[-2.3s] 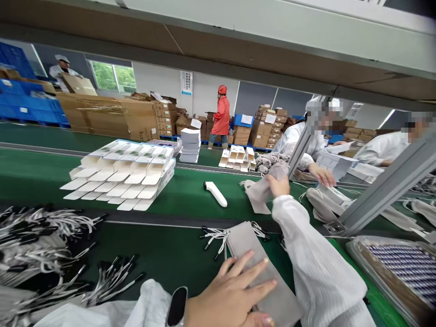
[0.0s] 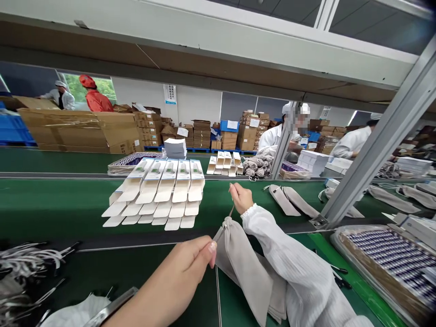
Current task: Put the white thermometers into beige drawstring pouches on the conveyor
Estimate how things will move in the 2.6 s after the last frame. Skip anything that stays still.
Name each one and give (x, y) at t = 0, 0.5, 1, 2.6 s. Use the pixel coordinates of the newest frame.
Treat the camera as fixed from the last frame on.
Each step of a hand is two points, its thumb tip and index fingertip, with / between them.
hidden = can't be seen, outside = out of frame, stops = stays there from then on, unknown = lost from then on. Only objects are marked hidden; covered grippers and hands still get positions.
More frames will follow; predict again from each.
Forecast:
beige drawstring pouch: (245, 268) (243, 199) (264, 199) hidden
left hand: (214, 240)/(208, 264) (203, 232)/(215, 230) (137, 285)/(151, 262) (225, 268)/(229, 228)
right hand: (230, 186)/(226, 194) (220, 199)/(224, 182) (261, 194)/(268, 190) (287, 214)/(268, 194)

